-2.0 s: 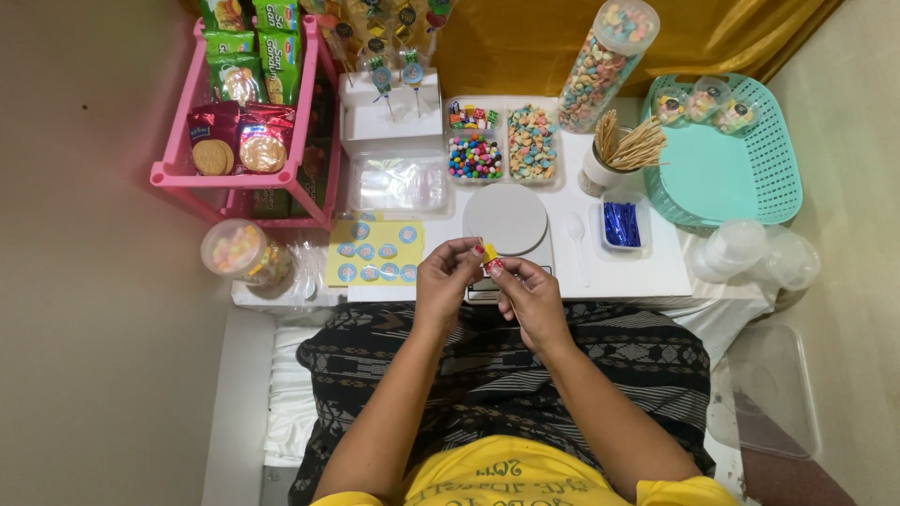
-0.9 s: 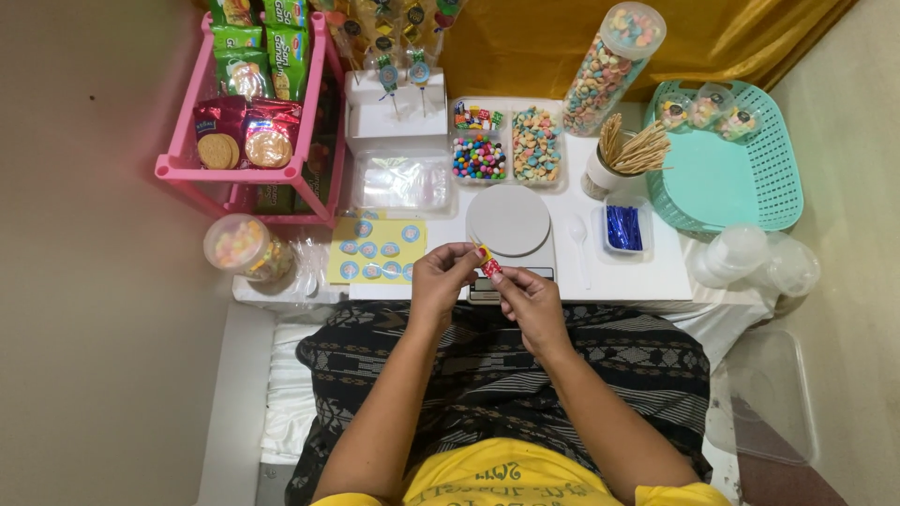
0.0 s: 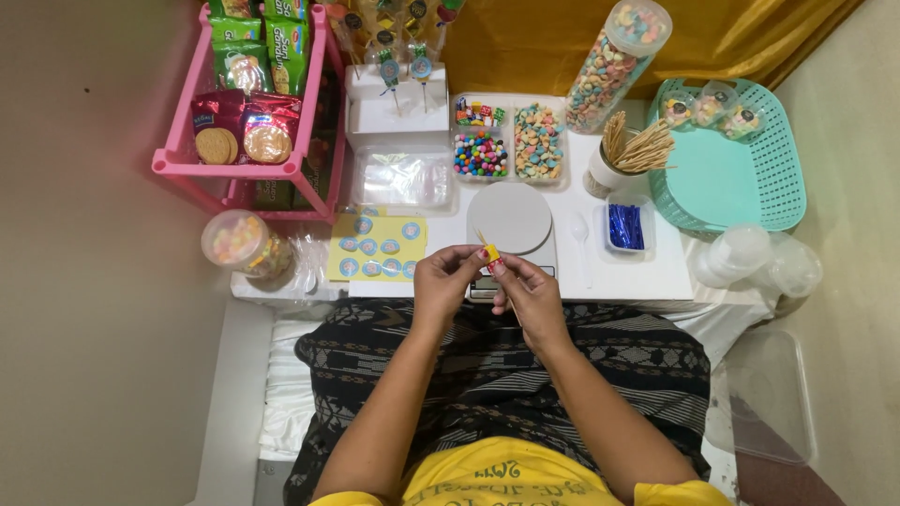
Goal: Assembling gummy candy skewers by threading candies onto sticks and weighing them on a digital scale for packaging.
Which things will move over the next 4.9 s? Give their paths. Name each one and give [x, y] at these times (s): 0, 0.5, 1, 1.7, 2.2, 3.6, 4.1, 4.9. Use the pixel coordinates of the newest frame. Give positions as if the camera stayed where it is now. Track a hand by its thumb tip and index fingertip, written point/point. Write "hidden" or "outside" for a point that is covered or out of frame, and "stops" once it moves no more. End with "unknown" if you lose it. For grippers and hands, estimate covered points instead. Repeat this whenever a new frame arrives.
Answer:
wooden skewer with red and yellow gummies: [499, 270] [501, 262] [527, 210] [519, 205] [515, 202] [480, 251] stops
left hand: [487, 254]/[483, 249] [494, 257]/[489, 250] [470, 205]/[471, 201] [488, 114]/[491, 109] [483, 112]/[486, 110] [458, 216]/[452, 213] [457, 220]/[451, 215] [468, 226]/[459, 221]
right hand: [495, 265]/[494, 256] [498, 258]/[498, 252] [528, 195]/[523, 196] [519, 192]/[516, 196] [516, 192]/[512, 196] [476, 249]/[479, 245] stops

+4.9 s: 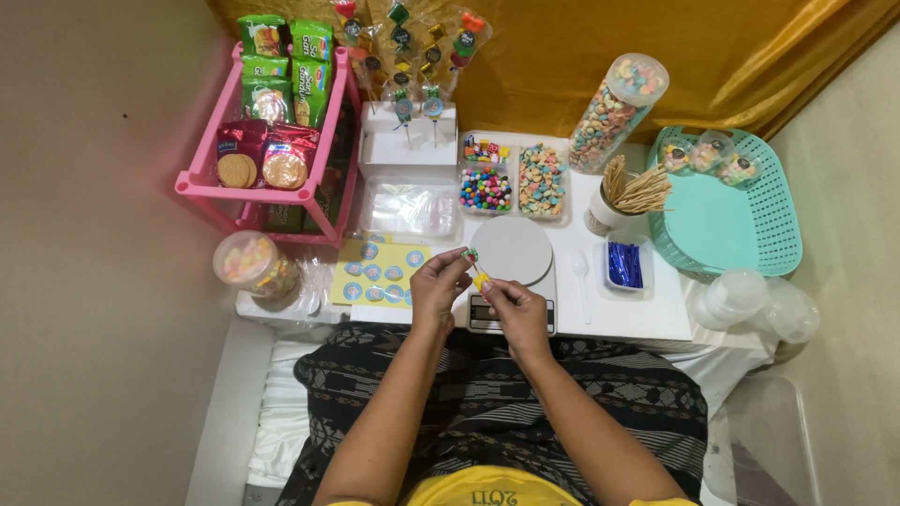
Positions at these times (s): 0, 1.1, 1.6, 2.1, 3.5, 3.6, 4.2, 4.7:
green gummy candy: [471, 254] [476, 258] [482, 261] [489, 254] [507, 261] stops
left hand: [472, 258]/[464, 253] [479, 260]/[475, 263] [486, 267]/[483, 267] [496, 273]/[486, 261] [489, 297]/[494, 297] stops
right hand: [481, 286]/[485, 280] [483, 283]/[486, 278] [487, 282]/[489, 274] [497, 274]/[495, 267] [514, 259]/[509, 255] [514, 260]/[510, 255] [507, 264]/[510, 252] [503, 267]/[507, 256]

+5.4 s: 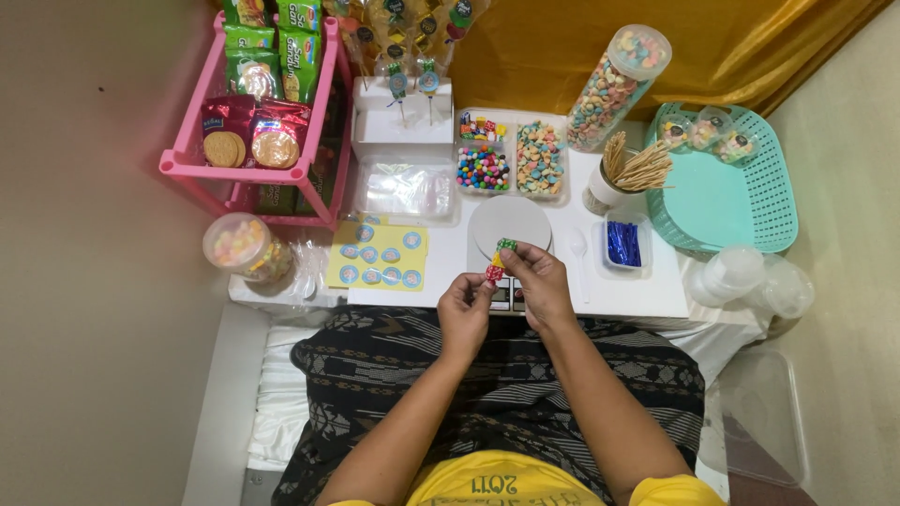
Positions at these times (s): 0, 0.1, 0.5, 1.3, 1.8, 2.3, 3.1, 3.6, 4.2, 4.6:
wooden skewer with red and yellow gummies: [494, 271] [494, 271] [490, 270] [509, 255] [510, 242] stops
green gummy candy: [506, 246] [505, 246] [500, 245] [516, 227] [510, 217] stops
left hand: [490, 284]/[492, 279] [490, 283]/[492, 279] [487, 284]/[489, 279] [503, 266]/[502, 256] [503, 248]/[497, 226] [507, 248]/[497, 224] [508, 249]/[505, 229] [500, 240]/[497, 223] [503, 233]/[504, 214] [502, 234]/[507, 218]
right hand: [504, 253]/[505, 246] [502, 253]/[504, 247] [499, 253]/[499, 244] [512, 232]/[516, 228] [510, 227]/[512, 223] [508, 228]/[511, 223] [510, 231]/[513, 216] [521, 226]/[519, 214] [519, 234]/[518, 218] [513, 240]/[513, 221]

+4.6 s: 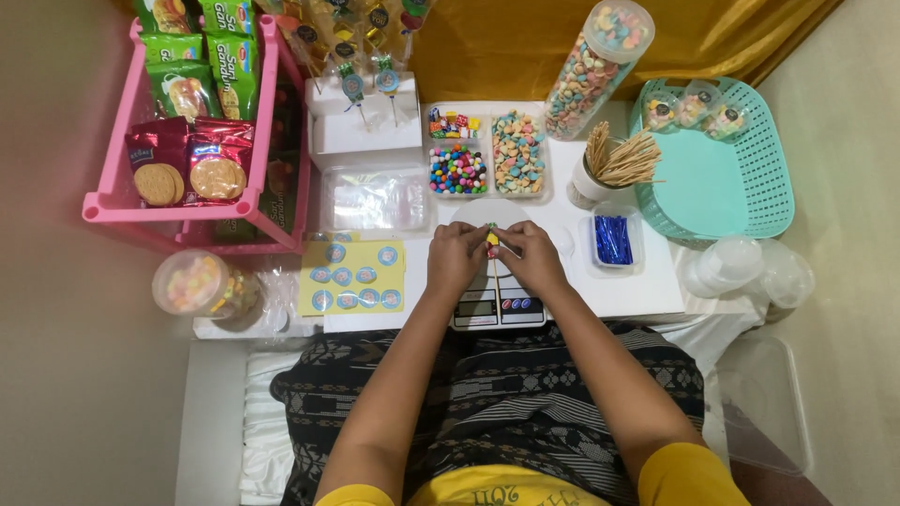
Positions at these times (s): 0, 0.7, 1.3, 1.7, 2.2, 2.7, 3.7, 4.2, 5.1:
small clear plastic bag: hidden hidden hidden hidden hidden [379, 206] [389, 218] [432, 288] [449, 300]
left hand: [483, 246]/[487, 229] [486, 247]/[487, 229] [474, 257]/[475, 240] [465, 286]/[465, 267] [464, 292]/[462, 273] [464, 290]/[463, 274] [409, 226]/[410, 222] [409, 292]/[412, 296] [403, 285]/[407, 285]
right hand: [495, 252]/[493, 231] [494, 250]/[493, 230] [509, 255]/[506, 238] [517, 280]/[520, 250] [507, 304]/[514, 250] [504, 305]/[510, 251] [509, 304]/[519, 250] [477, 296]/[484, 255] [505, 291]/[505, 287]

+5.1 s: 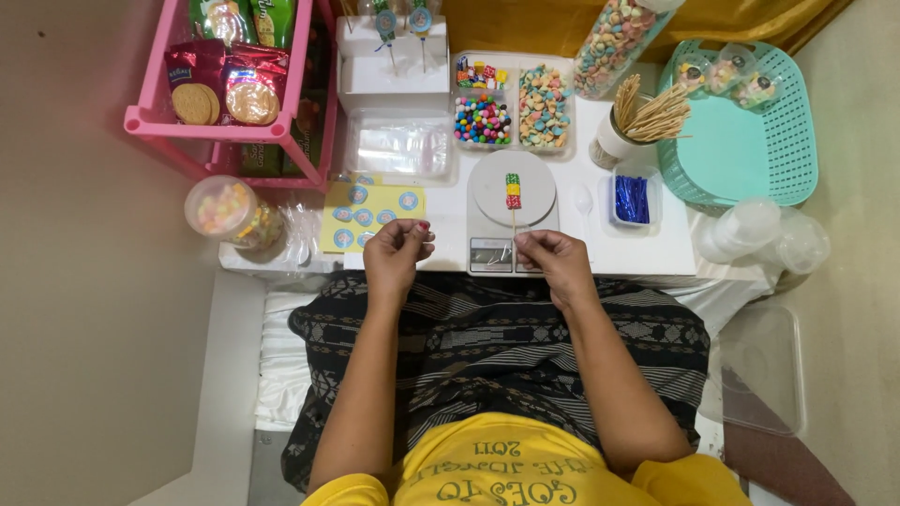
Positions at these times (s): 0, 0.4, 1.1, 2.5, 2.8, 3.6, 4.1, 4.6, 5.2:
green gummy candy: [512, 179] [512, 179] [512, 179] [511, 184] [509, 183] [499, 193] stops
small clear plastic bag: [464, 246] [462, 245] [464, 246] [439, 244] [440, 237] [468, 182] [470, 183] [450, 196] [470, 193]
left hand: [421, 225]/[425, 226] [401, 211]/[423, 227] [438, 227]/[441, 235] [429, 229]/[427, 221] [431, 218]/[427, 213] [459, 173]/[448, 170] [464, 172]/[449, 175] [441, 200]/[410, 184] [480, 203]/[477, 194]
right hand: [520, 240]/[521, 236] [518, 234]/[520, 239] [499, 248]/[499, 249] [517, 247]/[521, 248] [516, 251]/[517, 251] [519, 261]/[518, 258] stops

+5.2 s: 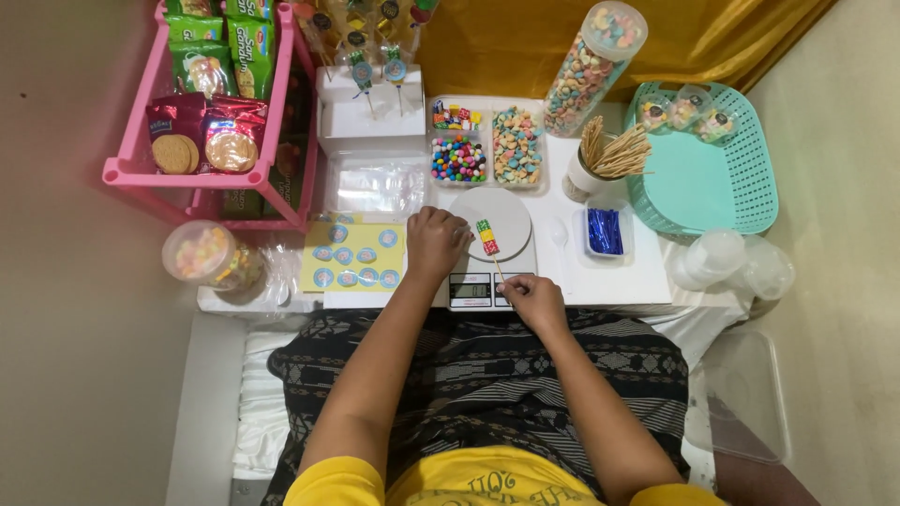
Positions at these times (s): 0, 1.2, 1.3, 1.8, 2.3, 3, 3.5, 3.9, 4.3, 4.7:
left hand: [465, 235]/[463, 226] [457, 229]/[458, 228] [458, 229]/[458, 226] [461, 233]/[459, 230] [459, 227]/[459, 222] [462, 228]/[466, 222] [463, 227]/[468, 219] [465, 232]/[470, 218] [469, 233]/[480, 205] [446, 225]/[437, 222]

